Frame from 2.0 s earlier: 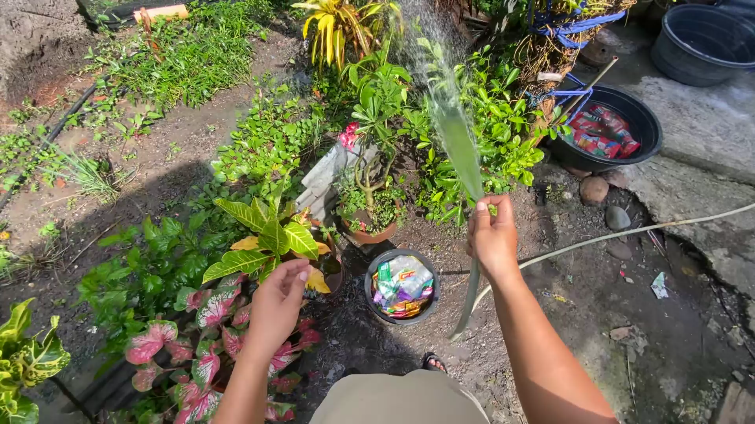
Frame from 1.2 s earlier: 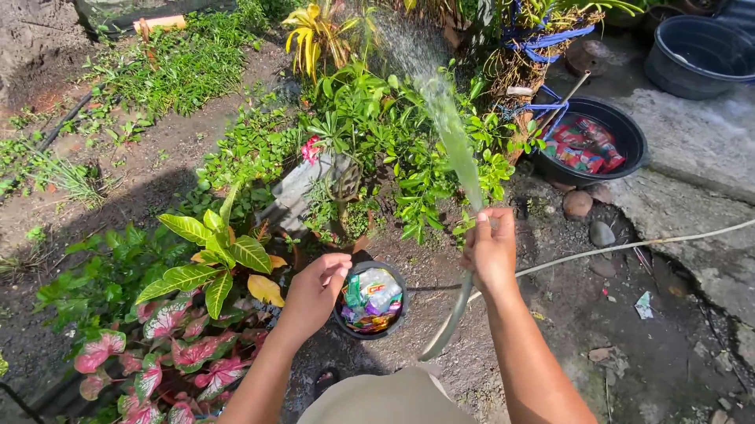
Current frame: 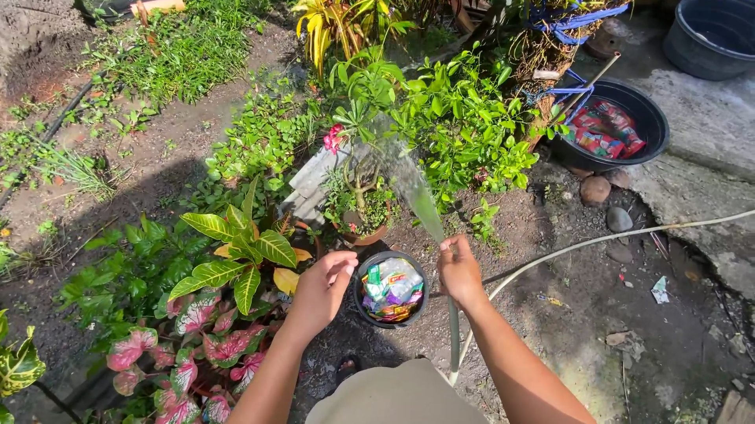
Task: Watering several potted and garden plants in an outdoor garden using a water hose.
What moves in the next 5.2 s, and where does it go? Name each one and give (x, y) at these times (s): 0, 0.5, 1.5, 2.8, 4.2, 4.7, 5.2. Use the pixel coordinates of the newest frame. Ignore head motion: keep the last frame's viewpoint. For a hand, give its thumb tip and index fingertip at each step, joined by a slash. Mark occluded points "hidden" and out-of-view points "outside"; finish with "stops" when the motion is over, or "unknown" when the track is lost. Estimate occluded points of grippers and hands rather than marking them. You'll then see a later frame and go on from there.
pale green garden hose: (454, 330) (460, 307) (475, 296) (464, 304) (476, 302) (472, 309) (467, 311)
left hand: (351, 268)/(353, 256) (340, 256)/(342, 241) stops
right hand: (441, 244)/(443, 248) (460, 212)/(461, 214) (489, 203)/(492, 202) (457, 213)/(460, 215) (488, 211)/(489, 212) (480, 223)/(482, 225) (473, 224)/(474, 225)

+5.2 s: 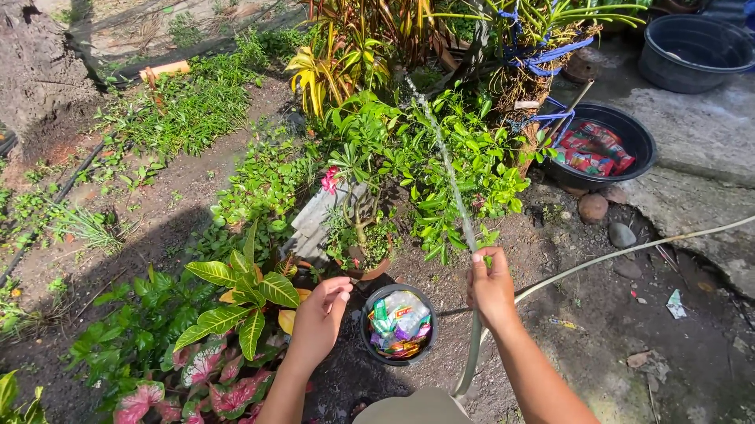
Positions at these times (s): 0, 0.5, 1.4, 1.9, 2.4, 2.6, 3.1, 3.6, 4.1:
pale green garden hose: (474, 344) (470, 342) (470, 342) (490, 344) (508, 333) (512, 331) (519, 333) (521, 336) (517, 344)
right hand: (473, 256)/(474, 257) (469, 259)/(471, 261) (474, 258)/(475, 261) (512, 259)/(513, 262) (545, 239)/(546, 242) (549, 235)/(549, 237) (555, 239)/(557, 240) (556, 243)/(558, 244) (545, 254)/(546, 254)

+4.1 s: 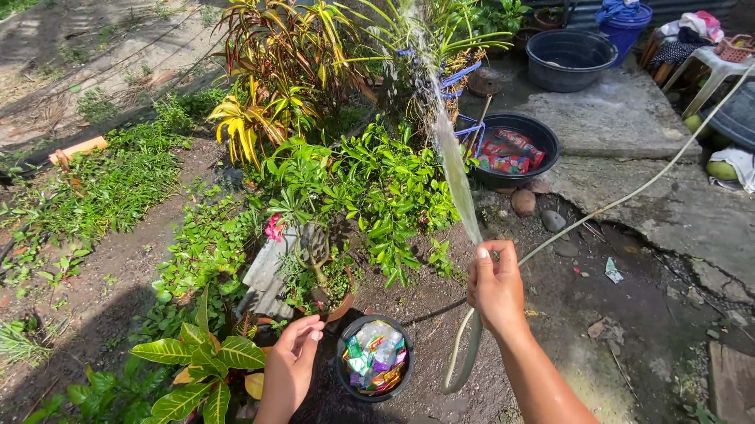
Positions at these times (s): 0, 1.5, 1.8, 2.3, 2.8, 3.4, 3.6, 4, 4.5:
right hand: (478, 251)/(479, 250) (489, 242)/(491, 244) (488, 247)/(489, 249) (479, 261)/(480, 264) (484, 257)/(486, 260) (488, 252)/(489, 254) (488, 252)/(490, 254) (488, 250)/(489, 253) (485, 263)/(485, 265)

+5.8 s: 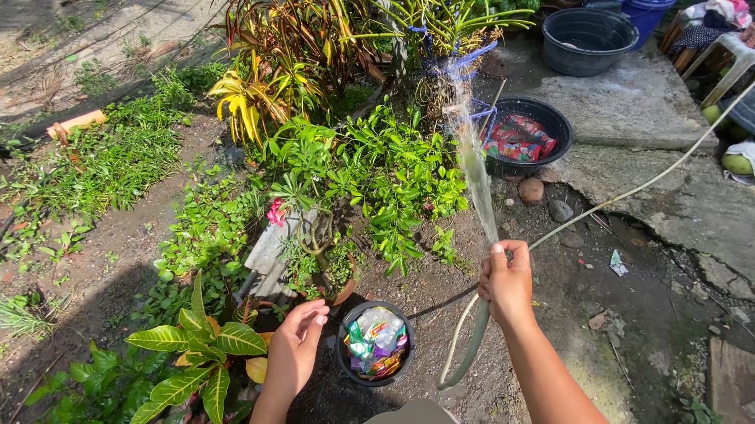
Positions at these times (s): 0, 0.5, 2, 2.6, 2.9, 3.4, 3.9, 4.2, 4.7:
pale green garden hose: (478, 333) (480, 331) (475, 343) (473, 342) (472, 343) (474, 341) (467, 348) (466, 349) (454, 346)
left hand: (321, 318)/(322, 303) (321, 317)/(322, 302) (323, 322)/(324, 308) (320, 324)/(322, 309) (318, 325)/(319, 310) (320, 326)/(320, 311) (320, 329)/(321, 314) (320, 331)/(320, 316) (330, 335)/(332, 320)
right hand: (496, 245)/(497, 247) (503, 244)/(504, 247) (491, 254)/(492, 256) (492, 257)/(493, 259) (486, 260)/(488, 263) (494, 258)/(494, 260) (482, 267)/(483, 271) (480, 267)/(482, 271) (463, 262)/(465, 265)

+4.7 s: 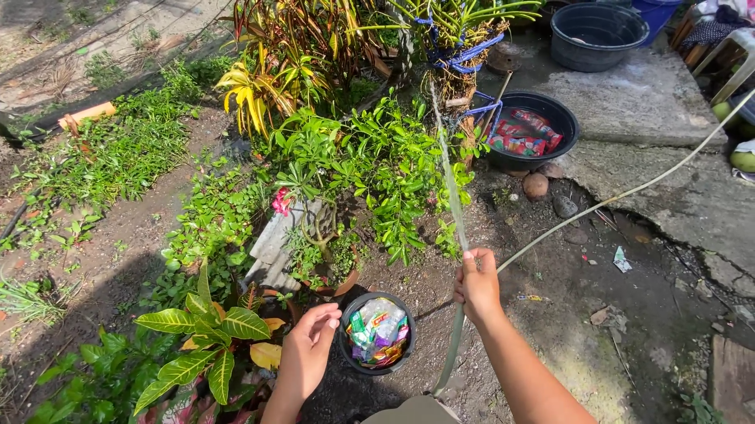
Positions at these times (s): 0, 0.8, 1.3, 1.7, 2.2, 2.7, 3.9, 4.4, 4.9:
pale green garden hose: (455, 337) (411, 347) (438, 333) (460, 338) (463, 335) (453, 331) (442, 334) (441, 339) (435, 338)
left hand: (333, 322)/(335, 308) (398, 311)/(404, 312) (373, 324)/(372, 309) (308, 347)/(308, 335) (300, 347)/(300, 334) (292, 350)/(290, 333) stops
right hand: (466, 254)/(468, 257) (378, 240)/(375, 265) (427, 247)/(426, 268) (459, 258)/(454, 272) (469, 254)/(466, 272) (472, 250)/(465, 261) (462, 248)/(453, 259) (443, 259)/(439, 271) (444, 255)/(439, 264)

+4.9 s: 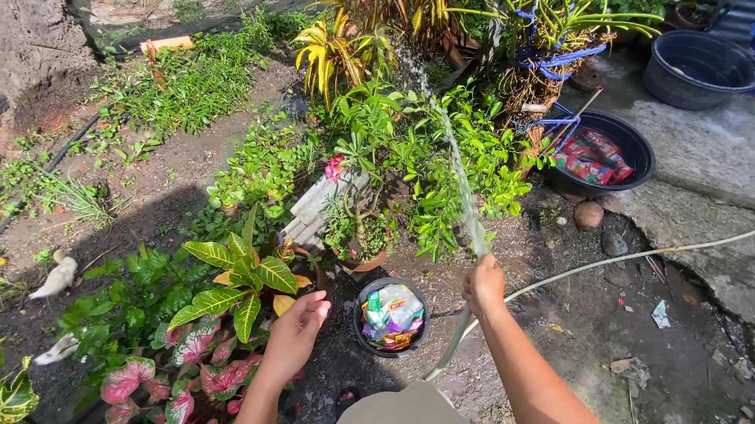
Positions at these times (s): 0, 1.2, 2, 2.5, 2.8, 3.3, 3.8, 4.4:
pale green garden hose: (457, 337) (457, 329) (460, 332) (461, 334) (466, 330) (466, 334) (428, 325) (393, 354)
left hand: (324, 310)/(324, 295) (326, 313)/(325, 297) (325, 317)/(325, 303) (332, 323)/(330, 309) (346, 328)/(341, 314) (359, 325)/(353, 310) (335, 334)/(329, 317) (184, 391)/(187, 371)
right hand: (485, 257)/(478, 265) (490, 252)/(480, 259) (506, 260)/(496, 270) (492, 259)/(485, 266) (492, 256)/(486, 264) (488, 254)/(480, 263) (418, 238)/(407, 241) (337, 250)/(342, 246)

